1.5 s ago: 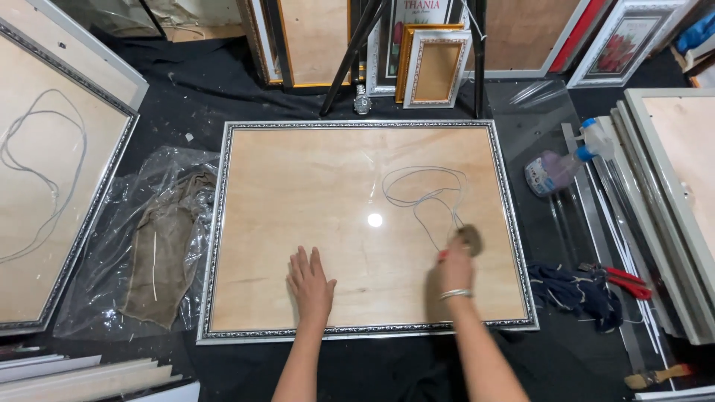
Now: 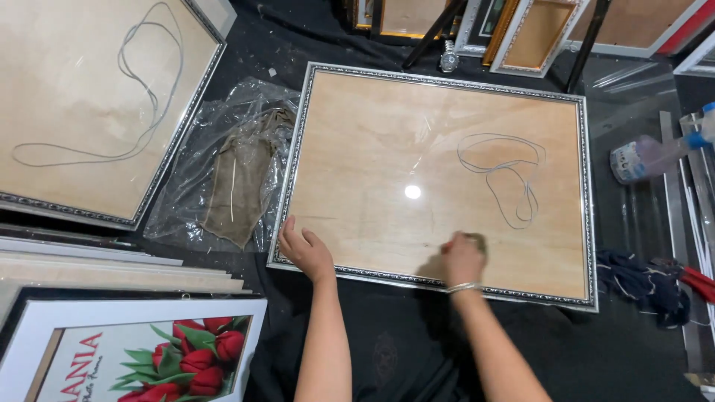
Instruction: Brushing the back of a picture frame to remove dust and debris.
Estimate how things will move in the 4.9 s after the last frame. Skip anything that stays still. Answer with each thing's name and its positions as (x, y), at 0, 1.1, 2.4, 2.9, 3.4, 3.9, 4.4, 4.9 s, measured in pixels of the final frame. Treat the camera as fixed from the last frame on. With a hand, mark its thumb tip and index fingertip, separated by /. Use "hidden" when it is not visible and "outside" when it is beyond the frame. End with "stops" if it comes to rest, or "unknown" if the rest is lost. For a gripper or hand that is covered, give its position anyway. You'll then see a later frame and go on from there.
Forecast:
paintbrush with red-tipped wooden handle: (464, 242) (343, 229) (311, 230) (269, 236) (283, 196) (287, 175) (340, 166) (405, 149)
left hand: (303, 233)/(293, 219) (346, 247)/(338, 218) (317, 227)/(312, 240) (282, 236)/(278, 232) (297, 192)/(300, 197) (297, 177)/(299, 177) (338, 161)/(337, 162) (398, 143)/(395, 146)
right hand: (446, 249)/(449, 247) (332, 233)/(342, 228) (428, 224)/(442, 199) (428, 224)/(441, 198) (428, 221)/(441, 196) (431, 214)/(441, 175) stops

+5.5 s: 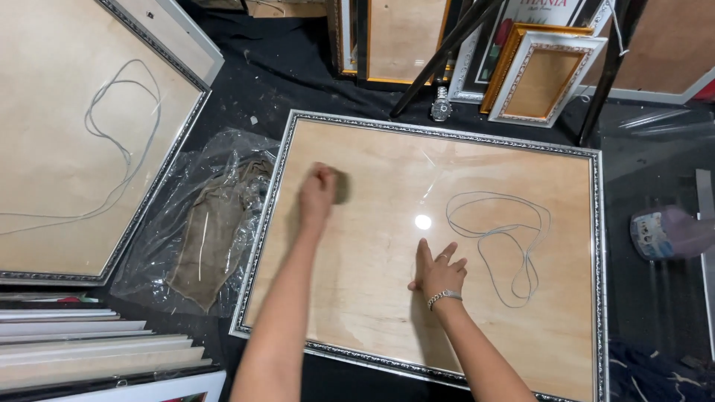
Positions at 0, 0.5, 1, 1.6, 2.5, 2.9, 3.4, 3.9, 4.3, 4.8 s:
paintbrush with red-tipped wooden handle: (332, 182) (410, 180) (424, 139) (386, 120) (385, 144) (419, 152) (356, 134) (361, 139) (310, 144) (309, 145)
left hand: (332, 178)/(329, 179) (397, 162)/(398, 173) (418, 135)/(420, 134) (392, 125)/(382, 120) (379, 168)/(395, 155) (417, 163)/(424, 158) (358, 142)/(360, 137) (346, 148)/(359, 135) (298, 150)/(306, 147) (314, 154)/(313, 153)

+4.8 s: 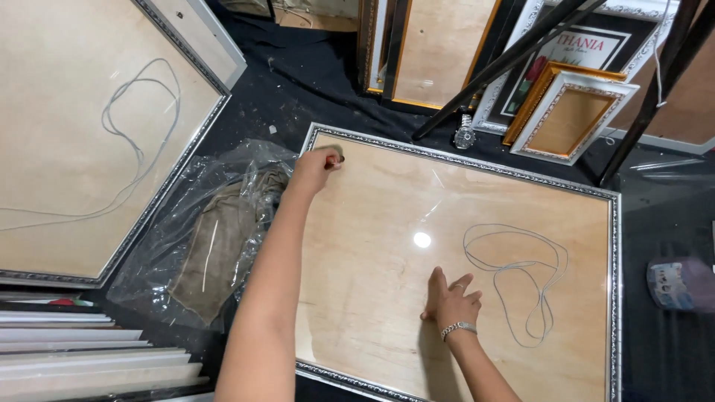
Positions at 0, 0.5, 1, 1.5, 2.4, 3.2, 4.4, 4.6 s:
paintbrush with red-tipped wooden handle: (332, 157) (267, 302) (318, 347) (347, 336) (351, 217) (397, 159) (631, 234) (572, 207)
left hand: (335, 167)/(335, 166) (269, 313)/(270, 306) (309, 339)/(308, 338) (330, 322)/(329, 328) (355, 220)/(354, 218) (393, 155)/(391, 157) (449, 331)/(437, 270) (446, 331)/(438, 269)
right hand: (423, 316)/(442, 267) (428, 315)/(443, 269) (425, 318)/(442, 273) (427, 317)/(441, 272) (426, 319)/(442, 273) (419, 318)/(439, 276) (635, 229)/(637, 234) (556, 208)/(560, 211)

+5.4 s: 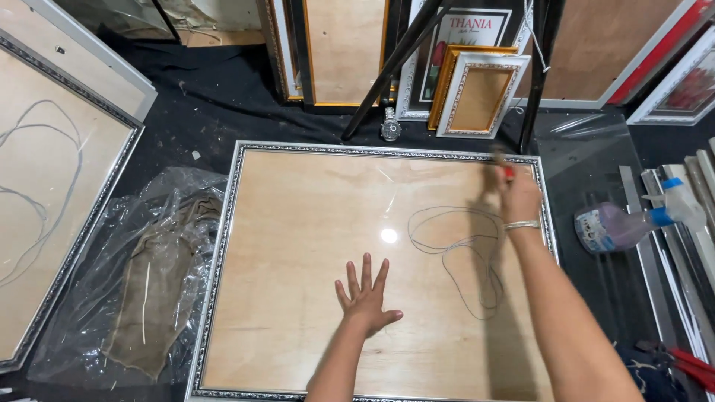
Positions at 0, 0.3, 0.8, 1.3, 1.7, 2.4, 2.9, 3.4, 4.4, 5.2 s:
paintbrush with red-tipped wooden handle: (503, 165) (411, 168) (485, 176) (229, 159) (271, 139) (217, 149) (415, 152) (567, 159) (582, 341) outside
left hand: (397, 315)/(384, 261) (397, 314)/(381, 261) (391, 313)/(377, 260) (375, 307)/(379, 268) (382, 311)/(373, 262) (387, 308)/(378, 267) (391, 314)/(377, 260) (394, 313)/(379, 259) (402, 349)/(396, 307) (319, 372)/(311, 354)
right hand: (495, 172)/(502, 173) (394, 177)/(405, 177) (470, 178)/(477, 179) (243, 166)/(243, 153) (268, 118)/(287, 132) (220, 130)/(225, 134) (433, 138)/(433, 146) (568, 145)/(571, 149) (585, 340)/(584, 333) outside

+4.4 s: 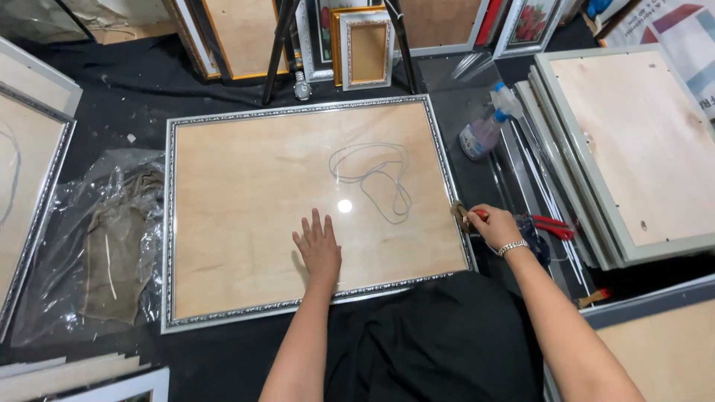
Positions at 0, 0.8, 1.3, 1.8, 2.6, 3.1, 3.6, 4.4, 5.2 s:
paintbrush with red-tipped wooden handle: (468, 216) (445, 262) (321, 296) (181, 339) (170, 228) (166, 254) (168, 139) (181, 255) (182, 112)
left hand: (337, 249)/(327, 218) (272, 276)/(262, 261) (229, 270)/(216, 258) (148, 257)/(138, 247) (112, 297)/(114, 290) (146, 267)/(131, 265) (179, 260)/(157, 250) (142, 258)/(166, 254) (177, 251)/(161, 237)
right hand: (469, 212)/(470, 210) (431, 262)/(438, 263) (311, 304)/(316, 302) (176, 340)/(181, 326) (164, 237)/(169, 233) (160, 235)/(161, 235) (168, 133)/(169, 131) (192, 254)/(194, 258) (197, 105)/(200, 111)

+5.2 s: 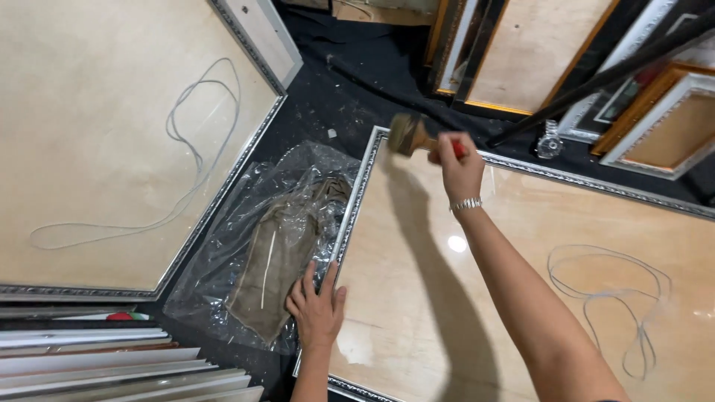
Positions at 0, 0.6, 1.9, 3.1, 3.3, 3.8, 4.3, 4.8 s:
paintbrush with red-tipped wooden handle: (422, 140) (604, 209) (358, 248) (486, 363) outside (367, 370) outside outside
left hand: (344, 289)/(333, 263) (341, 286)/(333, 263) (373, 345)/(399, 308) (367, 330)/(353, 315) (393, 343)/(381, 327) (340, 361)/(335, 347) (467, 380)/(454, 356) outside/(505, 379)
right hand: (445, 139)/(442, 144) (584, 209)/(586, 210) (370, 250)/(372, 243) (512, 358)/(508, 353) outside (360, 365)/(358, 358) outside outside

